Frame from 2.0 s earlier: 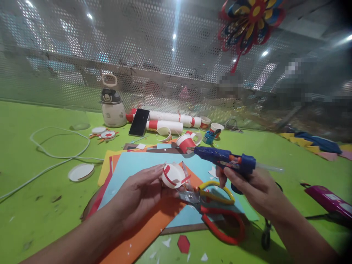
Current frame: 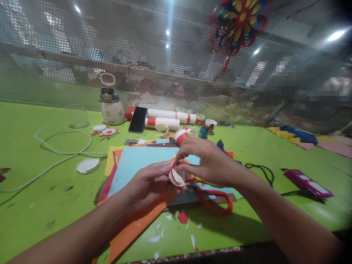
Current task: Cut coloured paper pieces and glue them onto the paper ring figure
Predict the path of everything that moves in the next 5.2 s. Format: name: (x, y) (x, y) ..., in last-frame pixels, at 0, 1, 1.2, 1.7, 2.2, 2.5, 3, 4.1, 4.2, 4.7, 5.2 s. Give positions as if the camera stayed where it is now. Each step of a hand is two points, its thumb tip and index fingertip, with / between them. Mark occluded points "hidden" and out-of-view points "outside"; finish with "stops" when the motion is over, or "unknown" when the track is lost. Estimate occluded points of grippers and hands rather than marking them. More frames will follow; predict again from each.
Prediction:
white and red paper ring figure: (178, 175) (175, 171) (176, 171) (174, 169) (176, 167) (174, 163) (175, 166) (180, 171) stops
left hand: (174, 166)/(184, 167) (170, 164)/(181, 166) (170, 163)/(182, 166) (170, 162)/(181, 164) (168, 159)/(180, 160) (167, 157)/(178, 156) (166, 159)/(178, 156) (172, 162)/(183, 162) (172, 162)/(182, 163) (174, 164)/(186, 164) (174, 164)/(185, 165)
right hand: (179, 165)/(180, 166) (179, 164)/(178, 168) (181, 162)/(181, 167) (180, 158)/(182, 167) (199, 149)/(199, 148) (195, 157)/(192, 160) (194, 160)/(187, 163) (187, 157)/(184, 151) stops

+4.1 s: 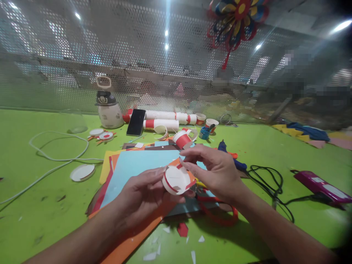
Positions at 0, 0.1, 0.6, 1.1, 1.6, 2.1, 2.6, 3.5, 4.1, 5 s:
white and red paper ring figure: (177, 180) (177, 180) (177, 181) (178, 182) (178, 182) (175, 180) (170, 178) (173, 160) (169, 161) (167, 164)
left hand: (168, 170)/(179, 170) (167, 170)/(179, 170) (170, 172)/(184, 172) (170, 173)/(183, 172) (169, 173)/(183, 173) (167, 168)/(180, 170) (162, 163)/(174, 166) (165, 171)/(173, 150) (164, 162)/(170, 148) (161, 164)/(170, 153)
right hand: (184, 164)/(180, 157) (185, 164)/(180, 157) (186, 165)/(179, 158) (186, 165)/(179, 159) (186, 166)/(179, 161) (198, 161)/(187, 147) (183, 179)/(175, 170) (182, 164)/(182, 168) (178, 173)/(177, 179) (235, 157)/(233, 154)

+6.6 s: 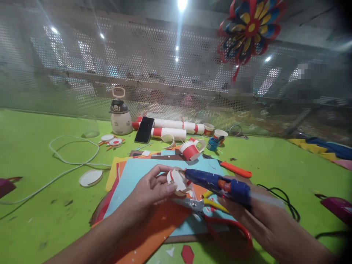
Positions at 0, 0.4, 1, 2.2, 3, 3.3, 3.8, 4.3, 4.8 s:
blue hot glue gun: (223, 185) (225, 184) (231, 186) (249, 156) (244, 183) stops
white and red paper ring figure: (178, 181) (178, 181) (178, 180) (174, 181) (180, 186) (185, 194) (181, 190) stops
left hand: (178, 185)/(177, 173) (180, 185)/(178, 174) (178, 182)/(178, 174) (169, 178)/(177, 169) (178, 192)/(181, 173) (185, 204)/(183, 180) (185, 203)/(181, 182) (186, 202)/(181, 183) (183, 195)/(180, 178)
right hand: (223, 197)/(222, 207) (223, 196)/(221, 205) (229, 197)/(224, 206) (238, 162)/(237, 163) (241, 167)/(239, 163) (194, 191)/(196, 195) (195, 194)/(194, 200) (194, 190)/(195, 198) (204, 182)/(206, 182)

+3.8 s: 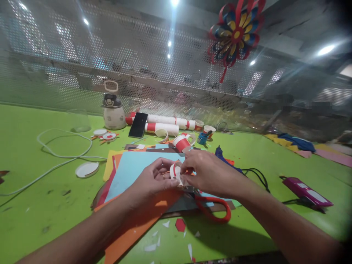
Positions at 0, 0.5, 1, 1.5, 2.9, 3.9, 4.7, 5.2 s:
left hand: (180, 182)/(175, 167) (181, 180)/(175, 167) (178, 175)/(175, 163) (178, 175)/(178, 165) (177, 169)/(186, 175) (179, 170)/(186, 173) (178, 169)/(187, 172) (175, 168)/(182, 166)
right hand: (187, 176)/(187, 181) (187, 172)/(187, 180) (195, 164)/(196, 164) (196, 163)/(197, 162) (188, 172)/(179, 163) (188, 172)/(178, 162) (187, 173)/(178, 164) (191, 162)/(191, 166)

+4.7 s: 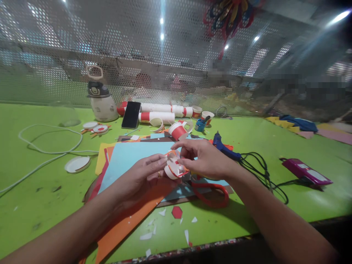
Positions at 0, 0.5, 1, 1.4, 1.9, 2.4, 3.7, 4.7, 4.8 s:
left hand: (170, 159)/(180, 160) (167, 158)/(175, 155) (169, 165)/(175, 156) (169, 165)/(174, 159) (169, 165)/(175, 159) (167, 163)/(174, 156) (170, 170)/(172, 151) (175, 178)/(175, 160) (174, 177)/(174, 160)
right hand: (182, 161)/(171, 153) (184, 150)/(185, 154) (179, 157)/(181, 163) (180, 158)/(183, 164) (180, 158)/(184, 163) (187, 142)/(186, 153) (184, 140)/(184, 144) (179, 152)/(178, 157) (179, 153)/(179, 157)

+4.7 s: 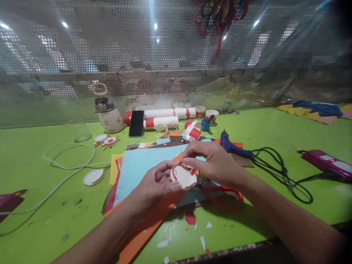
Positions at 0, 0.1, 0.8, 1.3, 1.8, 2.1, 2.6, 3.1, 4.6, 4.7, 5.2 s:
white and red paper ring figure: (183, 176) (183, 176) (183, 177) (182, 177) (182, 176) (183, 177) (177, 171) (174, 170) (172, 168) (172, 171) (176, 171)
left hand: (183, 186)/(182, 168) (183, 186)/(181, 167) (184, 186)/(184, 168) (183, 185)/(183, 168) (181, 184)/(182, 167) (182, 186)/(182, 169) (174, 177)/(178, 162) (167, 173)/(177, 159) (167, 171)/(172, 157) (167, 171)/(174, 160) (173, 173)/(183, 161)
right hand: (185, 159)/(185, 163) (185, 159)/(186, 164) (185, 161)/(185, 165) (184, 160)/(185, 163) (185, 162)/(183, 162) (188, 167)/(183, 168) (189, 146)/(190, 149) (190, 150)/(178, 144) (188, 158)/(183, 151) (190, 159)/(183, 151) (182, 164)/(182, 164)

